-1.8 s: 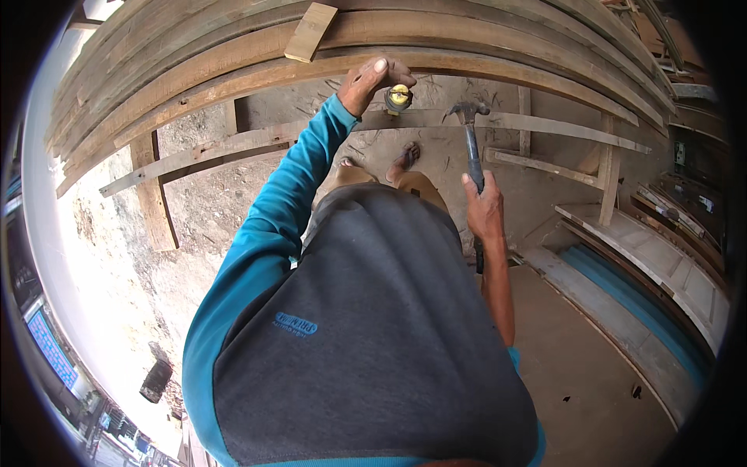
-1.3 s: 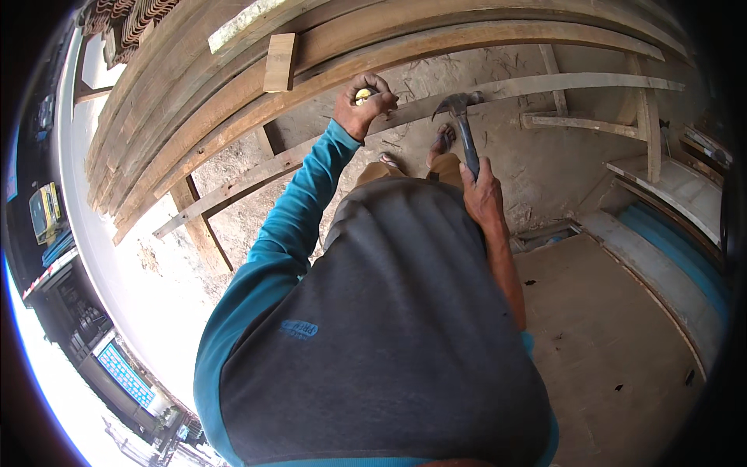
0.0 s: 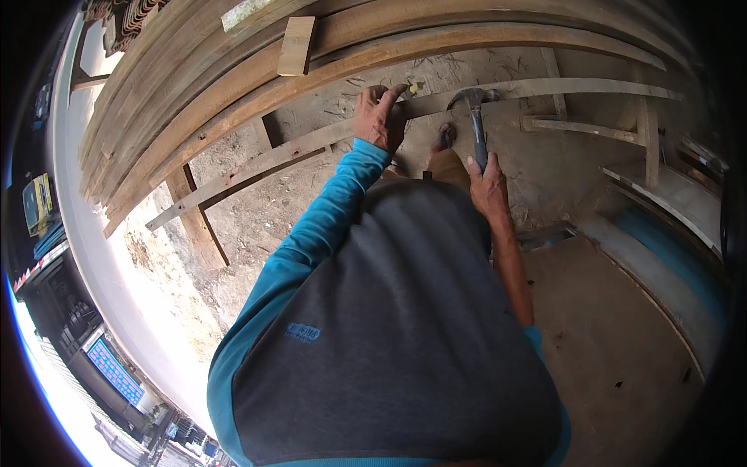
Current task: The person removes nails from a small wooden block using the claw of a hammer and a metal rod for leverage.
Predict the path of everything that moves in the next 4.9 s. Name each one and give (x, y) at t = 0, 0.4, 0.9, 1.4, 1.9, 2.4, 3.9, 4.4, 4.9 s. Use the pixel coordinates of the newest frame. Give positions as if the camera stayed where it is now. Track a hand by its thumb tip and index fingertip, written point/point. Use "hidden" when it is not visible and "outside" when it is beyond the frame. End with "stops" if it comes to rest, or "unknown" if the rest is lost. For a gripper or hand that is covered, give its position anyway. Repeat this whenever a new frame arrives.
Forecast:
claw hammer with dark handle: (480, 145) (513, 184) (477, 228) (454, 204) (466, 183) (464, 167) (500, 190) (499, 154) (497, 148)
chisel with black and yellow handle: (409, 91) (426, 77) (426, 77) (426, 77) (418, 66) (407, 68) (480, 211) (369, 142) (366, 124)
left hand: (393, 105)/(395, 86) (405, 180)/(402, 179) (350, 178)/(348, 177) (404, 125)/(401, 119) (406, 68)/(404, 56) (397, 70)/(398, 60) (468, 212)/(475, 193) (391, 131)/(376, 117) (388, 119)/(366, 100)
right hand: (472, 159)/(482, 162) (501, 192)/(505, 199) (474, 218)/(469, 227) (449, 200)/(446, 206) (467, 185)/(470, 190) (465, 166)/(466, 169) (489, 200)/(489, 205) (489, 163)/(499, 160) (489, 161)/(500, 156)

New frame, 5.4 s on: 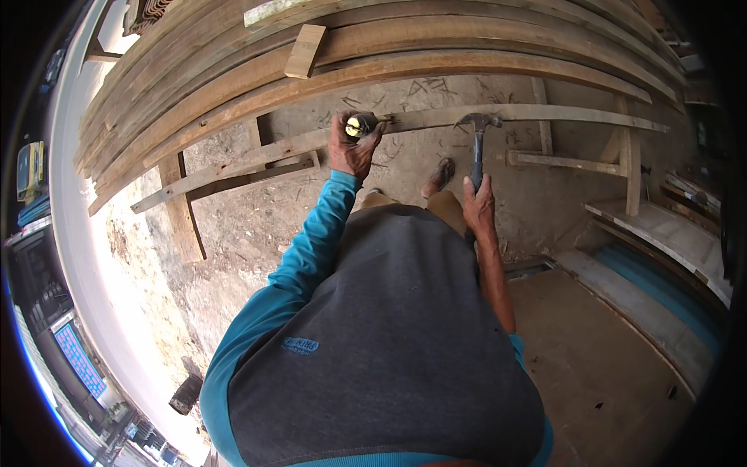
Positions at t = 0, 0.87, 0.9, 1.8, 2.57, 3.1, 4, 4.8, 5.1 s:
claw hammer with dark handle: (476, 168) (469, 170) (466, 170) (436, 181) (495, 169) (519, 228) (460, 178) (538, 165) (539, 165)
chisel with black and yellow handle: (362, 124) (380, 137) (382, 136) (392, 130) (394, 120) (389, 118) (389, 119) (418, 116) (339, 89)
left hand: (382, 129)/(361, 116) (395, 134)/(382, 121) (396, 134)/(384, 121) (399, 129)/(392, 110) (401, 130)/(388, 110) (405, 125)/(396, 110) (406, 123)/(397, 105) (437, 126)/(433, 109) (369, 81)/(344, 74)
right hand: (467, 178)/(477, 178) (458, 183)/(471, 182) (454, 186)/(467, 182) (432, 200)/(449, 194) (466, 186)/(475, 186) (458, 218)/(466, 210) (451, 194)/(463, 198) (530, 170)/(531, 177) (532, 177)/(533, 182)

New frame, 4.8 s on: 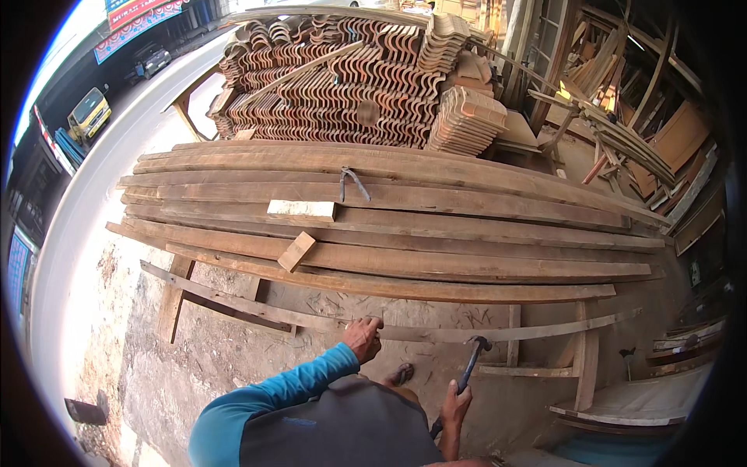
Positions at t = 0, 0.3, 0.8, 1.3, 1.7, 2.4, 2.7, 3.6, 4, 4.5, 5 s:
claw hammer with dark handle: (465, 378) (467, 379) (467, 377) (468, 382) (470, 382) (549, 349) (498, 333) (465, 359) (578, 351) (561, 365) (506, 365)
chisel with black and yellow handle: (362, 325) (306, 289) (388, 315) (419, 302) (420, 302) (435, 318) (435, 317) (435, 319) (437, 319) (436, 320) (433, 325)
left hand: (374, 336)/(375, 323) (326, 291)/(314, 280) (396, 309)/(395, 308) (431, 300)/(426, 299) (435, 301)/(431, 304) (448, 326)/(443, 319) (448, 326)/(441, 321) (451, 329)/(447, 313) (447, 326)/(439, 319) (448, 327)/(440, 320) (422, 315)/(422, 293)
right hand: (454, 382)/(456, 388) (455, 388)/(459, 392) (460, 384)/(470, 387) (461, 389)/(474, 387) (466, 392)/(478, 387) (530, 342)/(527, 338) (489, 356)/(495, 350) (481, 362)/(490, 356) (597, 346)/(587, 326) (570, 361)/(557, 343) (498, 373)/(503, 376)

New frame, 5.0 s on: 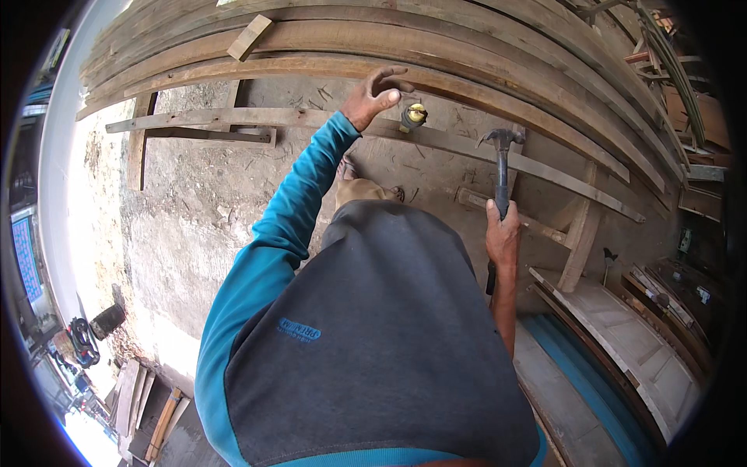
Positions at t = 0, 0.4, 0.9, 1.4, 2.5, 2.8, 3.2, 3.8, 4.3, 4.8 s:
claw hammer with dark handle: (502, 194) (492, 206) (484, 201) (484, 206) (479, 201) (480, 197) (482, 193) (486, 189) (491, 188) (499, 188)
chisel with black and yellow handle: (413, 116) (408, 109) (418, 113) (397, 136) (364, 114) (422, 113) (390, 116) (379, 116) (316, 123) (322, 159)
left hand: (399, 97)/(404, 76) (424, 114)/(425, 102) (431, 122)/(428, 121) (413, 144)/(418, 142) (385, 116)/(391, 114) (434, 116)/(427, 106) (413, 114)/(398, 113) (394, 112)/(391, 118) (331, 124)/(334, 112) (338, 158)/(336, 153)
right hand: (490, 201)/(495, 208) (484, 207)/(489, 213) (475, 207)/(486, 209) (476, 214)/(482, 219) (471, 205)/(476, 210) (472, 203)/(478, 205) (474, 202)/(482, 201) (476, 195)/(486, 195) (476, 189)/(485, 194) (482, 193)/(492, 195)

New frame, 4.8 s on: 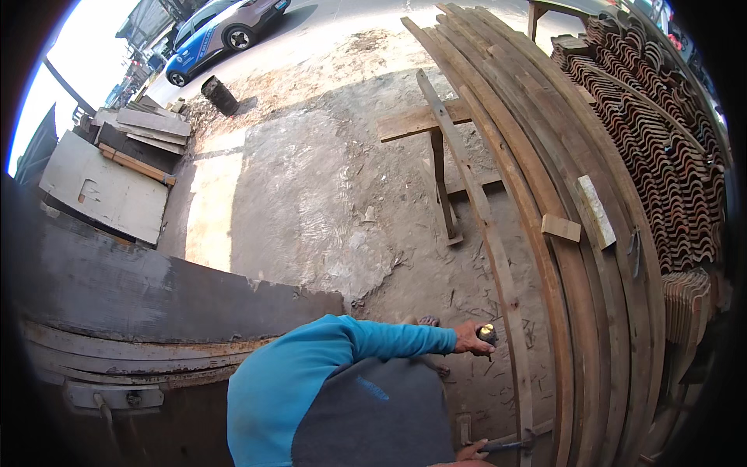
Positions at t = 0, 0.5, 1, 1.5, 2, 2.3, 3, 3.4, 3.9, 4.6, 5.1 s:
claw hammer with dark handle: (495, 447) (488, 441) (488, 441) (489, 442) (490, 446) (480, 442) (452, 427) (449, 435) (446, 466) (454, 442) (482, 437)
chisel with black and yellow handle: (487, 334) (515, 379) (502, 394) (501, 392) (502, 394) (500, 392) (501, 393) (507, 397) (516, 399) (522, 400) (528, 398)
left hand: (494, 348)/(493, 340) (508, 385)/(524, 375) (498, 394)/(515, 391) (499, 392)/(514, 388) (499, 391)/(514, 390) (494, 387)/(512, 391) (494, 384)/(510, 394) (504, 388)/(517, 395) (508, 390)/(525, 394) (510, 398)/(528, 401) (514, 398)/(530, 397)
right hand: (485, 438)/(486, 444) (484, 436)/(474, 438) (482, 439)/(474, 440) (482, 439)/(474, 440) (482, 443)/(473, 446) (474, 436)/(466, 440) (448, 420)/(435, 421) (446, 425)/(438, 425) (457, 443)/(456, 436) (451, 435)/(439, 433) (479, 433)/(466, 433)

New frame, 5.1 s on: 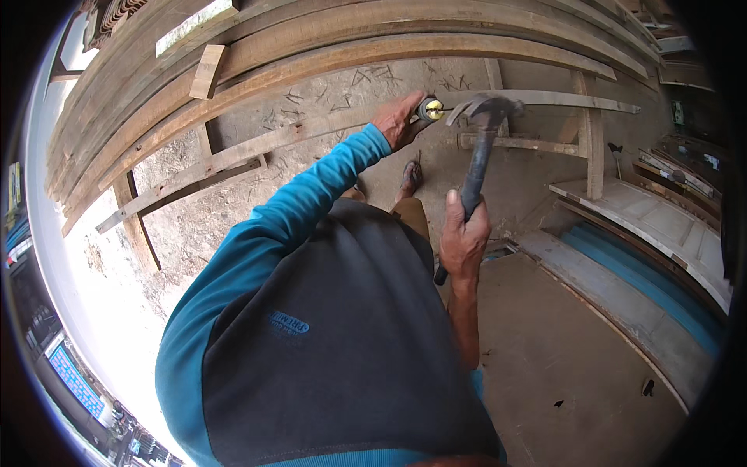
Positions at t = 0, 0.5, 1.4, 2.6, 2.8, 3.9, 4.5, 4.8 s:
claw hammer with dark handle: (472, 187) (446, 186) (491, 203) (583, 236) (487, 191) (461, 239) (446, 262) (445, 253)
chisel with black and yellow handle: (428, 109) (424, 106) (433, 110) (448, 107) (443, 101) (431, 98) (418, 91) (402, 107)
left hand: (429, 123)/(430, 101) (422, 129)/(428, 101) (444, 127)/(441, 105) (452, 121)/(447, 105) (453, 107)/(448, 89) (439, 54)/(439, 62) (441, 101)/(425, 105) (418, 118)/(417, 113)
right hand: (463, 197)/(462, 206) (434, 191)/(439, 198) (473, 200)/(470, 214) (599, 224)/(570, 218) (475, 190)/(469, 206) (456, 246)/(453, 260) (444, 232)/(443, 244) (449, 210)/(450, 223)

